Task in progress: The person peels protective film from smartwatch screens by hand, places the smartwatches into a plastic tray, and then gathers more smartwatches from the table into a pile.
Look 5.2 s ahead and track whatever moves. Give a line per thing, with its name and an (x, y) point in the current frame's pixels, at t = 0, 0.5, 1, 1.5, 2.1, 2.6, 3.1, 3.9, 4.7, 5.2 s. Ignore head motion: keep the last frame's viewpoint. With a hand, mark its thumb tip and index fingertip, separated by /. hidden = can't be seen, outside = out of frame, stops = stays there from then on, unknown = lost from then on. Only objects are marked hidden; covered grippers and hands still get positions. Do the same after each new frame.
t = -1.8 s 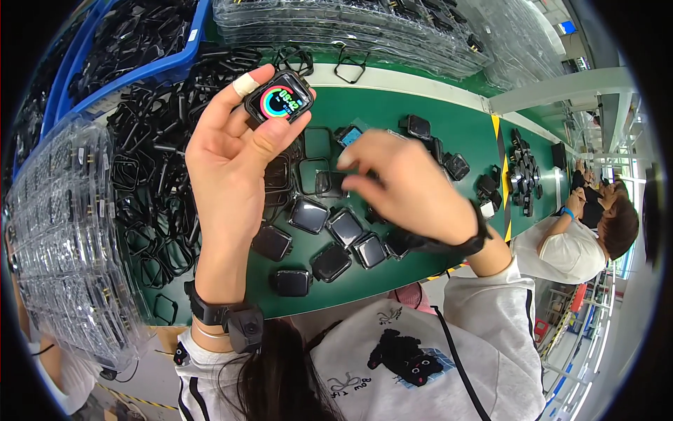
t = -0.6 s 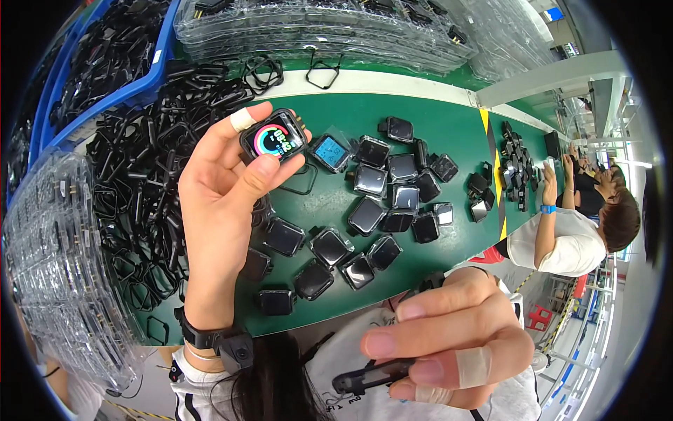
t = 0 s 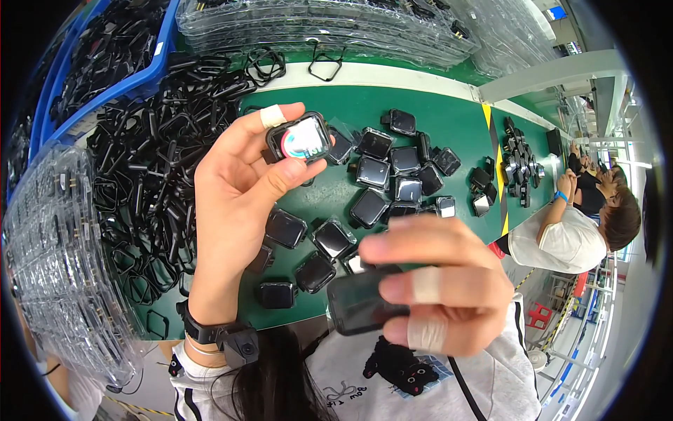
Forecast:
black smartwatch body: (300, 140) (340, 170) (343, 180) (340, 197) hidden hidden hidden hidden hidden hidden
dark watch screen cover with film: (367, 300) (347, 175) (348, 184) (345, 202) hidden hidden hidden hidden hidden hidden
black smartwatch body: (339, 145) (339, 145) (339, 145) (339, 145) (339, 145) (339, 145) (339, 145) (335, 169) (151, 110) (180, 105)
left hand: (305, 156)/(295, 106) (340, 204)/(344, 130) (334, 194)/(325, 146) (334, 198)/(321, 190) (324, 187)/(326, 164) (354, 198)/(358, 152) (307, 166)/(296, 135) (315, 172)/(319, 124) (136, 137)/(134, 90) (153, 125)/(154, 91)
right hand: (379, 313)/(398, 309) (363, 172)/(366, 141) (347, 192)/(351, 165) (337, 208)/(351, 180) (475, 172)/(480, 158) (429, 161)/(431, 144) (336, 81)/(340, 70) (320, 158)/(310, 144) (282, 102)/(271, 101) (272, 195)/(231, 156)

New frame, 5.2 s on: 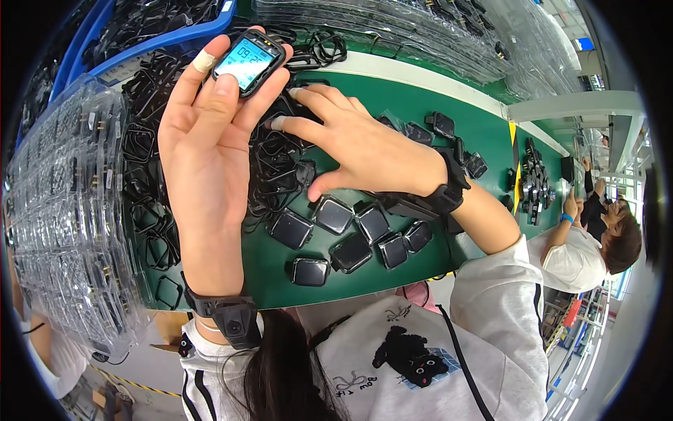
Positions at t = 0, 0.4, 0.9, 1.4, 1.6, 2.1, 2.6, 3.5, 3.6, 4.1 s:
black smartwatch body: (248, 63) (268, 71) (307, 86) (291, 85) (301, 85) (310, 92) (355, 118) (363, 123) (351, 131) hidden
dark watch screen cover with film: hidden (340, 128) (345, 128) (344, 96) (358, 112) (365, 132) (370, 124) (373, 128) (361, 135) hidden
left hand: (227, 70)/(224, 42) (252, 72)/(254, 46) (322, 104)/(299, 55) (294, 97)/(280, 60) (306, 103)/(286, 58) (333, 121)/(308, 55) (378, 150)/(351, 80) (370, 143)/(352, 101) (355, 143)/(344, 113) (337, 147)/(337, 129)
right hand: (315, 172)/(285, 125) (357, 133)/(339, 108) (348, 107)/(354, 83) (367, 113)/(362, 99) (377, 124)/(371, 130) (400, 116)/(391, 115) (386, 114)/(390, 73) (380, 136)/(391, 112) (373, 144)/(383, 117) (452, 172)/(465, 140)

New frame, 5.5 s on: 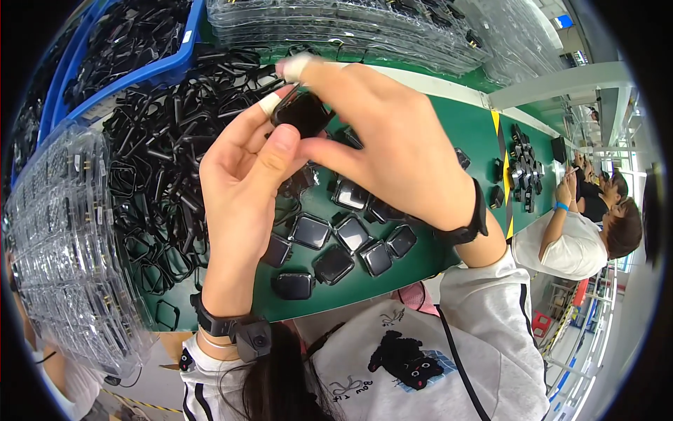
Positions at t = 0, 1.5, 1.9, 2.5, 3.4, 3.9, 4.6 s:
black smartwatch body: (301, 114) (260, 103) (260, 102) (260, 102) (299, 118) (304, 117) (322, 133)
dark watch screen cover with film: hidden (296, 186) (296, 176) (295, 187) (325, 144) (339, 156) (327, 138)
left hand: (294, 126)/(285, 89) (254, 113)/(245, 71) unknown
right hand: (314, 144)/(306, 84) (322, 204)/(307, 175) (326, 195)/(315, 174) (319, 189)/(304, 174) (360, 168)/(367, 161) (371, 156)/(373, 139) (343, 131)/(336, 104)

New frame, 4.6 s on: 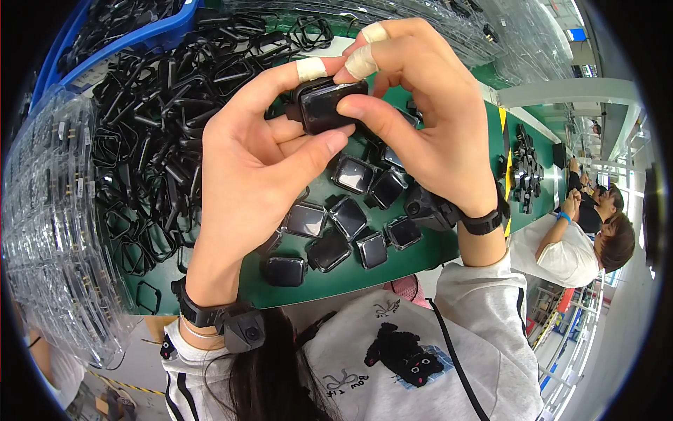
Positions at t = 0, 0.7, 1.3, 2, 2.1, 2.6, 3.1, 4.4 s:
black smartwatch body: (328, 102) (334, 130) hidden hidden hidden hidden hidden hidden
dark watch screen cover with film: (333, 107) (337, 135) hidden hidden hidden hidden hidden hidden
black smartwatch body: hidden hidden (306, 102) (255, 79) (259, 80) (327, 103) (286, 82) (315, 89)
dark watch screen cover with film: hidden hidden hidden hidden hidden hidden (296, 162) (353, 159)
left hand: (337, 131)/(327, 59) (318, 136)/(304, 117) (286, 116)/(302, 72) (243, 70)/(238, 50) (247, 80)/(240, 58) (324, 108)/(318, 70) (266, 79)/(265, 50) (302, 96)/(301, 56)
right hand: (351, 103)/(347, 70) (337, 151)/(344, 105) (491, 192)/(507, 184) (316, 202)/(309, 185) (313, 196)/(309, 179) (355, 82)/(348, 67) (312, 178)/(296, 154) (364, 175)/(380, 175)

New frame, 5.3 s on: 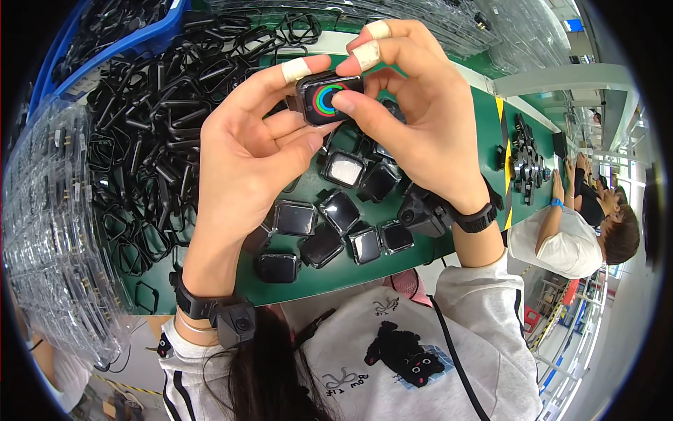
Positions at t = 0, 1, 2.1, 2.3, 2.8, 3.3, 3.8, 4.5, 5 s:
black smartwatch body: (329, 97) (330, 95) (338, 97) (330, 89) (320, 118) (345, 119) (333, 112) (332, 135) (339, 122)
dark watch screen cover with film: (333, 101) (332, 101) (358, 165) (372, 157) (453, 99) (348, 123) (335, 115) (333, 139) (340, 125)
left hand: (321, 131)/(311, 60) (324, 125)/(311, 51) (302, 162)/(272, 30) (304, 122)/(279, 43) (302, 142)/(289, 81) (330, 158)/(305, 74) (343, 147)/(285, 70) (327, 149)/(290, 106) (333, 146)/(300, 106)
right hand: (344, 100)/(342, 68) (348, 104)/(360, 85) (367, 183)/(382, 196) (394, 163)/(422, 146) (487, 114)/(493, 57) (372, 127)/(366, 83) (353, 132)/(340, 78) (337, 142)/(333, 109) (338, 144)/(340, 99)

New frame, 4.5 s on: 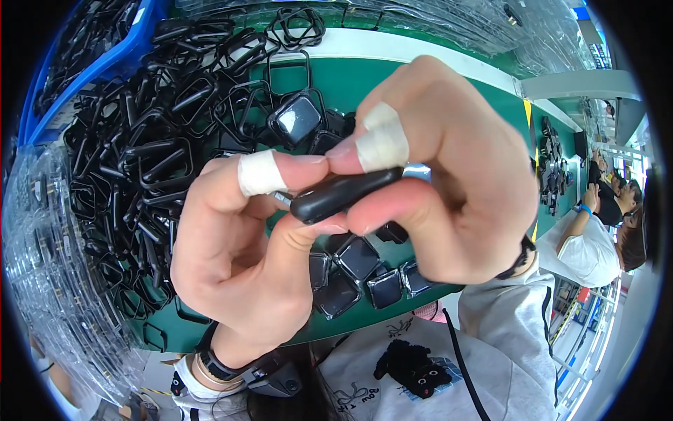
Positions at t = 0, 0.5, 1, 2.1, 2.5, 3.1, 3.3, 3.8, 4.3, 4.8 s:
black smartwatch body: (345, 193) (355, 179) (339, 138) hidden hidden hidden hidden hidden hidden hidden
dark watch screen cover with film: (347, 198) (357, 184) (338, 142) hidden hidden hidden hidden hidden hidden hidden
black smartwatch body: hidden hidden hidden (238, 113) (230, 105) (261, 119) (210, 101) (252, 100) (287, 115) (297, 117)
dark watch screen cover with film: hidden hidden hidden hidden hidden hidden (334, 130) (338, 137) (340, 183) (344, 191)
left hand: (339, 210)/(283, 151) (347, 229)/(296, 158) (313, 175)/(282, 111) (220, 122)/(243, 71) (220, 119)/(215, 71) (244, 133)/(236, 73) (194, 110)/(196, 69) (270, 142)/(228, 69) (270, 209)/(246, 45) (288, 188)/(262, 59)
right hand: (353, 200)/(345, 154) (354, 197)/(356, 143) (353, 150)/(361, 105) (322, 88)/(311, 70) (370, 50)/(367, 42) (309, 108)/(304, 71) (344, 132)/(323, 104) (348, 139)/(329, 100) (355, 214)/(338, 215) (348, 224)/(345, 231)

